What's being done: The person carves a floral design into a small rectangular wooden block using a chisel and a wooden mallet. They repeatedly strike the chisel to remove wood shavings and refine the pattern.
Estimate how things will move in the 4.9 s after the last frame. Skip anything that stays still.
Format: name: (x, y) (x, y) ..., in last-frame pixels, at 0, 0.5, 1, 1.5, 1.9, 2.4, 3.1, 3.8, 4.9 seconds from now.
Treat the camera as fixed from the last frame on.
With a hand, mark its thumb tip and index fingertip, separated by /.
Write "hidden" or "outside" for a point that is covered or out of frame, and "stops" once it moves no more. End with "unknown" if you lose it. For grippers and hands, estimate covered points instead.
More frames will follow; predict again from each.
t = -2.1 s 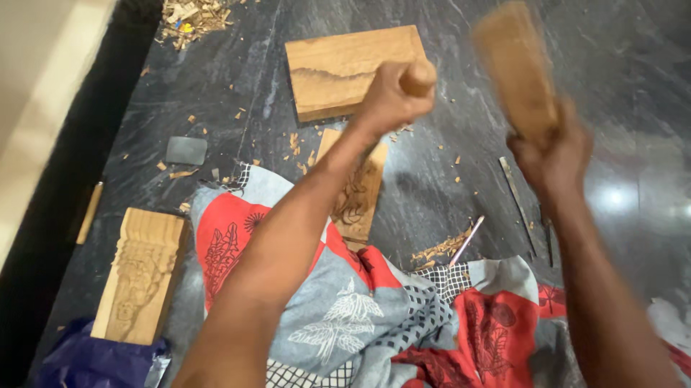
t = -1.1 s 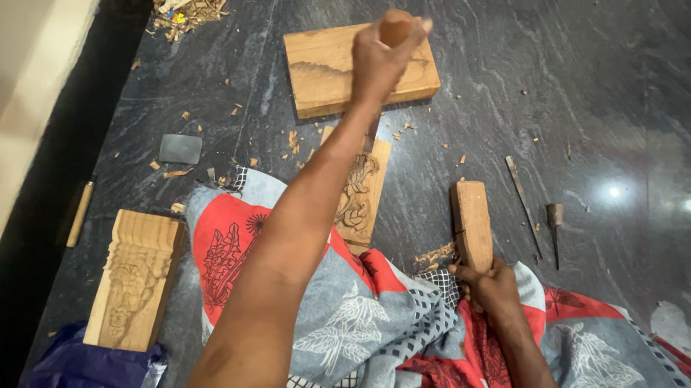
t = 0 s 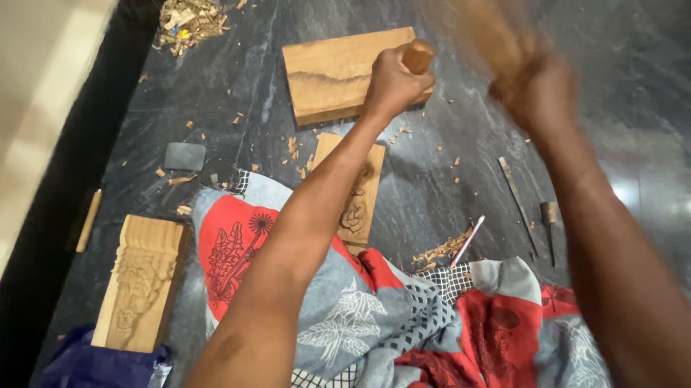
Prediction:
wooden-handled chisel: (397, 93) (333, 79) (342, 83) (352, 81) (375, 81) (369, 82) (358, 78) (372, 81) (393, 82)
wooden mallet: (499, 43) (477, 224) (462, 226) (461, 225) hidden hidden (544, 187) (550, 188) (563, 13)
left hand: (427, 74)/(423, 59) (339, 33)/(333, 38) (355, 30)/(346, 44) (373, 38)/(364, 44) (399, 46)/(392, 53) (396, 50)/(391, 48) (380, 37)/(373, 44) (405, 52)/(402, 46) (426, 65)/(422, 54)
right hand: (498, 79)/(527, 41) (453, 263)/(467, 257) (448, 266)/(455, 257) (446, 265)/(455, 259) (582, 3)/(581, 17) unknown

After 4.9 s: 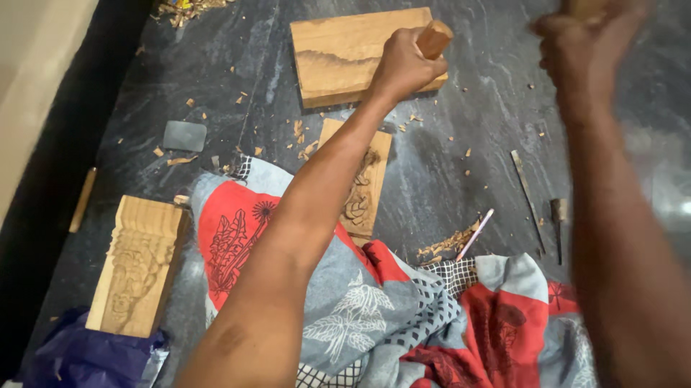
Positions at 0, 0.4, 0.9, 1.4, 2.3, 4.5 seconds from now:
wooden-handled chisel: (405, 78) (346, 71) (345, 75) (359, 74) (363, 79) (315, 84)
wooden mallet: (586, 9) (573, 126) (466, 221) (467, 218) (511, 39) (433, 1)
left hand: (440, 60)/(435, 49) (374, 39)/(369, 40) (367, 18)/(354, 45) (389, 31)/(379, 30) (386, 40)/(377, 28) (305, 45)/(299, 46)
right hand: (533, 33)/(549, 22) (520, 180)/(545, 167) (451, 261)/(466, 249) (455, 256)/(467, 244) (500, 105)/(536, 62) (437, 43)/(459, 1)

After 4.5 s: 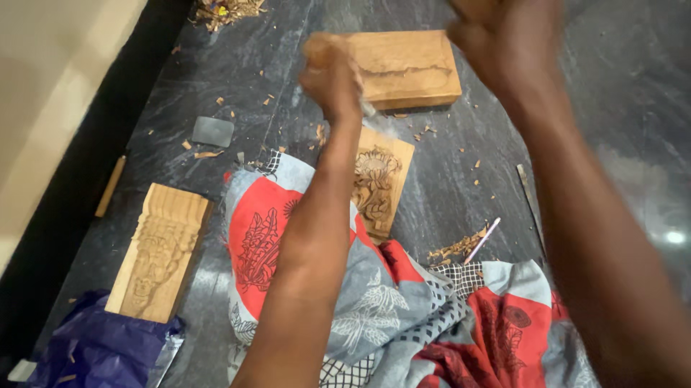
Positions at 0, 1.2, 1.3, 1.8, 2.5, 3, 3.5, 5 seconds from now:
wooden-handled chisel: (347, 81) (362, 77) (364, 78) (363, 78) (391, 78) (383, 78) (357, 80) (348, 87)
wooden mallet: (475, 9) (471, 228) (471, 229) (469, 229) (511, 188) (497, 29) (634, 93) (517, 224)
left hand: (342, 42)/(335, 43) (382, 27)/(371, 45) (389, 30)/(377, 46) (382, 25)/(371, 45) (419, 44)/(413, 41) (410, 53)/(406, 48) (368, 40)/(365, 39) (358, 38)/(353, 39)
right hand: (475, 48)/(501, 10) (452, 268)/(463, 258) (451, 269)/(462, 260) (451, 268)/(462, 262) (511, 222)/(516, 207) (511, 65)/(533, 22) (554, 142)/(601, 120) (489, 264)/(511, 255)

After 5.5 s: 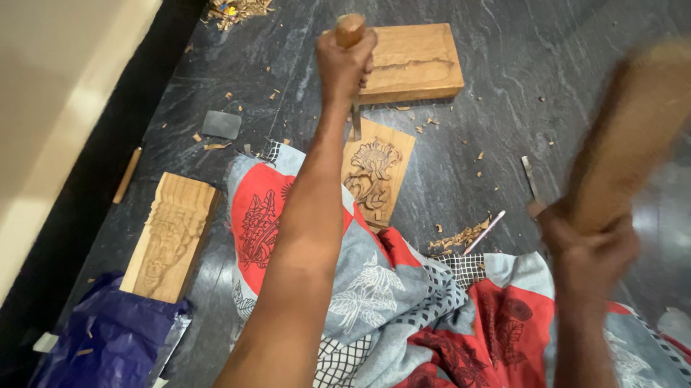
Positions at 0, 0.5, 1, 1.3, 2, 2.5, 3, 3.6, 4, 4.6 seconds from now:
wooden-handled chisel: (353, 78) (354, 85) (354, 73) (350, 79) (350, 88) (358, 82) (354, 90) (346, 85) (350, 97) (344, 101)
wooden mallet: (624, 145) (392, 24) (616, 24) (562, 18) (462, 6) (632, 14) (397, 34) (599, 48) (383, 41) (574, 65)
left hand: (373, 35)/(370, 39) (379, 45)/(371, 38) (373, 33)/(367, 38) (368, 39)/(362, 42) (364, 50)/(354, 45) (381, 49)/(374, 44) (373, 57)/(364, 53) (365, 50)/(355, 44) (367, 64)/(355, 55) (365, 66)/(358, 68)
right hand: (545, 205)/(571, 199) (454, 38)/(461, 9) (549, 59)/(577, 31) (600, 37)/(608, 28) (488, 21)/(481, 1) (572, 41)/(586, 34) (474, 43)/(471, 24) (567, 83)/(599, 55) (445, 43)/(452, 36) (561, 93)/(581, 86)

